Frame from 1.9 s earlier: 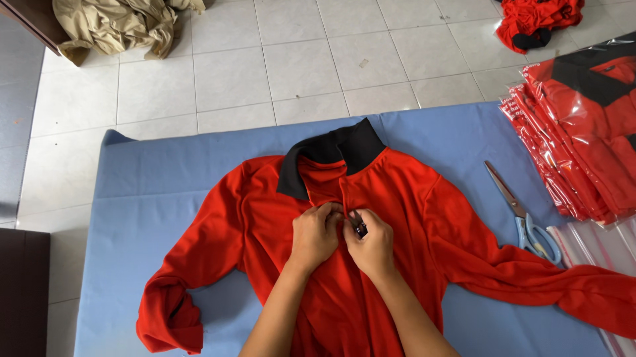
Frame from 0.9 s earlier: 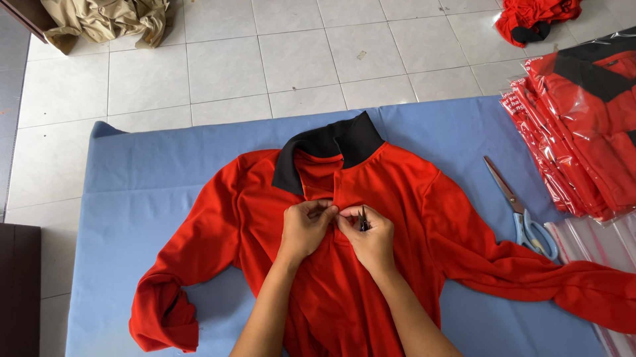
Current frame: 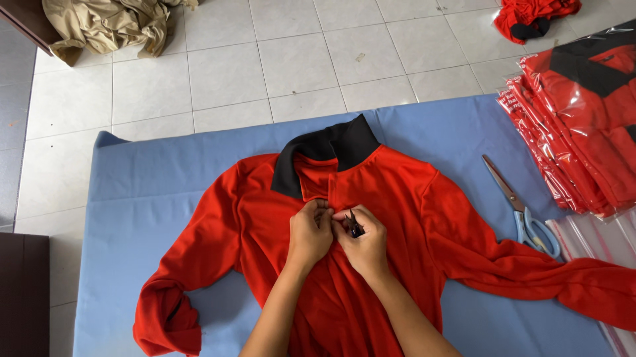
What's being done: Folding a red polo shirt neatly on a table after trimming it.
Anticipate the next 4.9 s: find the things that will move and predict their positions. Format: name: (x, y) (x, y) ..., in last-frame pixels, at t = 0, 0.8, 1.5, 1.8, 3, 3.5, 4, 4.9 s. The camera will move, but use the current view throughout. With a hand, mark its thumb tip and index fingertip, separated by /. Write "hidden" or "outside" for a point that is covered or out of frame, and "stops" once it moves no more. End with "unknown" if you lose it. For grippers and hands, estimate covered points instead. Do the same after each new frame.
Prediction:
red long-sleeved polo shirt with black collar: (338, 263) (338, 263) (339, 263) (341, 265) (343, 255) (344, 256) (344, 257) (342, 246)
small dark blue thread snips: (355, 226) (357, 222) (357, 222) (367, 209) (372, 187) (363, 185) (360, 189) (361, 191)
left hand: (331, 215)/(332, 212) (327, 217)/(334, 216) (331, 217)/(336, 219) (337, 218)/(337, 214) (343, 203)/(337, 183) (345, 188)/(343, 190) (342, 191)/(342, 193) (337, 189)/(340, 189)
right hand: (335, 227)/(335, 222) (332, 236)/(343, 220) (339, 228)/(341, 217) (347, 220)/(351, 211) (362, 189)/(364, 188) (357, 195)/(361, 191) (350, 194)/(352, 192) (344, 196)/(346, 192)

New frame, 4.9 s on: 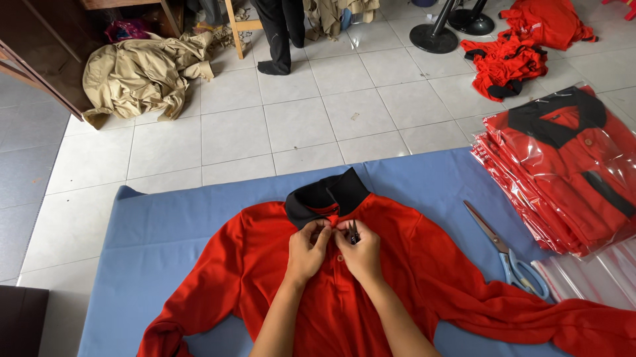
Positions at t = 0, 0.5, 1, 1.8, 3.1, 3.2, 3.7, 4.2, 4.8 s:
red long-sleeved polo shirt with black collar: (336, 288) (329, 290) (330, 293) (332, 295) (337, 293) (338, 293) (347, 297) (357, 340) outside
small dark blue thread snips: (353, 234) (334, 242) (335, 244) (344, 238) (351, 243) (356, 228) (434, 219) (585, 284) (607, 346)
left hand: (330, 233)/(333, 232) (322, 227)/(326, 229) (318, 227)/(320, 227) (320, 230)/(318, 233) (331, 235)/(330, 234) (328, 229)/(325, 225) (274, 244)/(262, 232) outside outside
right hand: (337, 239)/(339, 235) (327, 239)/(326, 237) (321, 237)/(321, 238) (327, 237)/(333, 236) (334, 240)/(336, 239) (337, 237)/(336, 233) (407, 233)/(425, 222) (580, 299)/(589, 275) (269, 334)/(291, 281)

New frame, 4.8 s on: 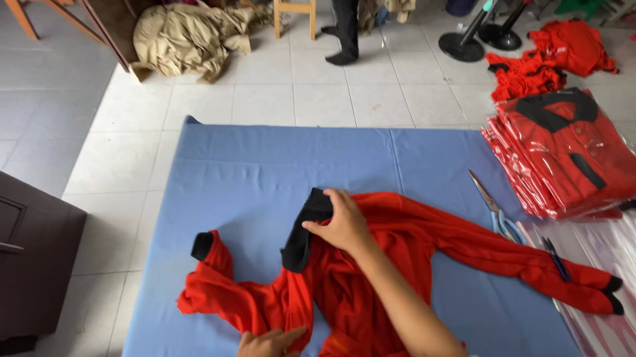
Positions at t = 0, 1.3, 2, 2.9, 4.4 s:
red long-sleeved polo shirt with black collar: (368, 278) (379, 292) (376, 297) (372, 312) (392, 304)
left hand: outside/(302, 332) (321, 274)/(320, 299) (316, 283)/(324, 266) (339, 300)/(333, 273) (313, 241)/(301, 266)
right hand: (307, 229)/(327, 197) (399, 276)/(387, 290) (393, 309)/(415, 259) (434, 280)/(427, 274) (483, 233)/(456, 212)

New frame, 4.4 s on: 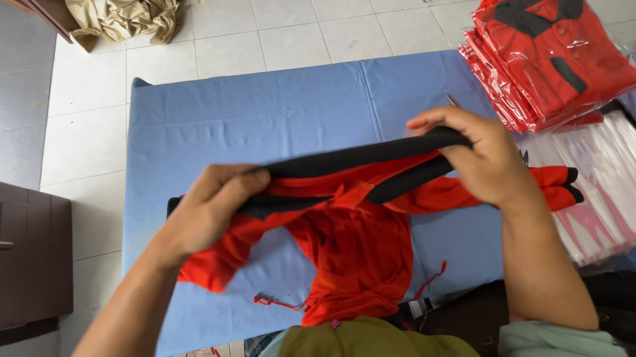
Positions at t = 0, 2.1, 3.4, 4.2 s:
red long-sleeved polo shirt with black collar: (353, 233) (312, 133) (310, 181) (310, 182)
left hand: (261, 183)/(253, 210) (176, 45)/(172, 64) (202, 143)/(207, 147) (218, 174)/(222, 179)
right hand: (444, 149)/(415, 130) outside (344, 200)/(344, 197) (353, 206)/(355, 202)

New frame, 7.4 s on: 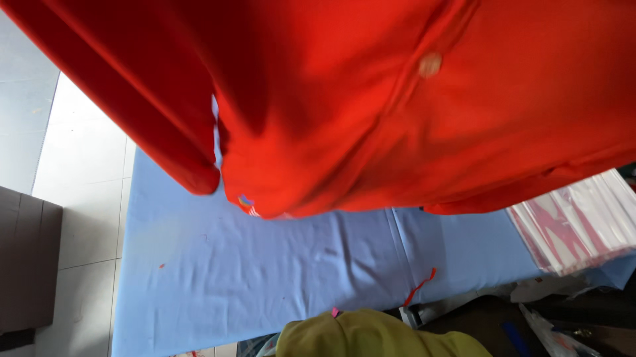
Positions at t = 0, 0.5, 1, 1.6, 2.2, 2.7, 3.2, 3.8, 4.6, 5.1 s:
red long-sleeved polo shirt with black collar: (378, 104) (365, 116) (349, 132) (290, 166) (273, 171) (272, 173) (276, 176) (277, 172) (275, 181) (286, 174)

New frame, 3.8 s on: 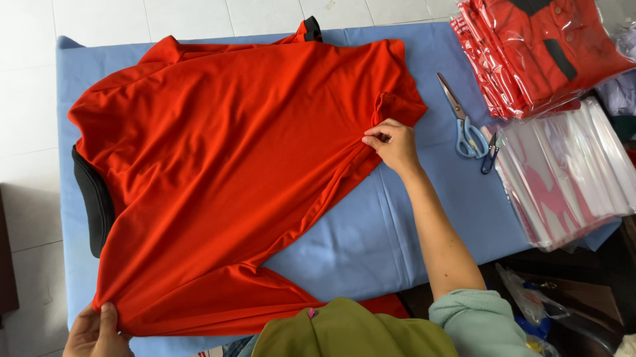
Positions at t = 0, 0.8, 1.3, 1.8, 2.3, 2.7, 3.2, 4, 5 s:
red long-sleeved polo shirt with black collar: (243, 169) (244, 168) (255, 171) (272, 199) (276, 195) (276, 199) (273, 167) (274, 167) (258, 174)
left hand: (107, 308)/(106, 307) (117, 307)/(116, 305) (98, 304)/(111, 340) unknown
right hand: (363, 145)/(366, 140) (483, 283)/(472, 277) (421, 149)/(433, 157) (467, 273)/(471, 254) (378, 91)/(392, 89) (386, 149)/(381, 138) (418, 61)/(419, 60) (406, 66)/(416, 72) (433, 167)/(445, 181)

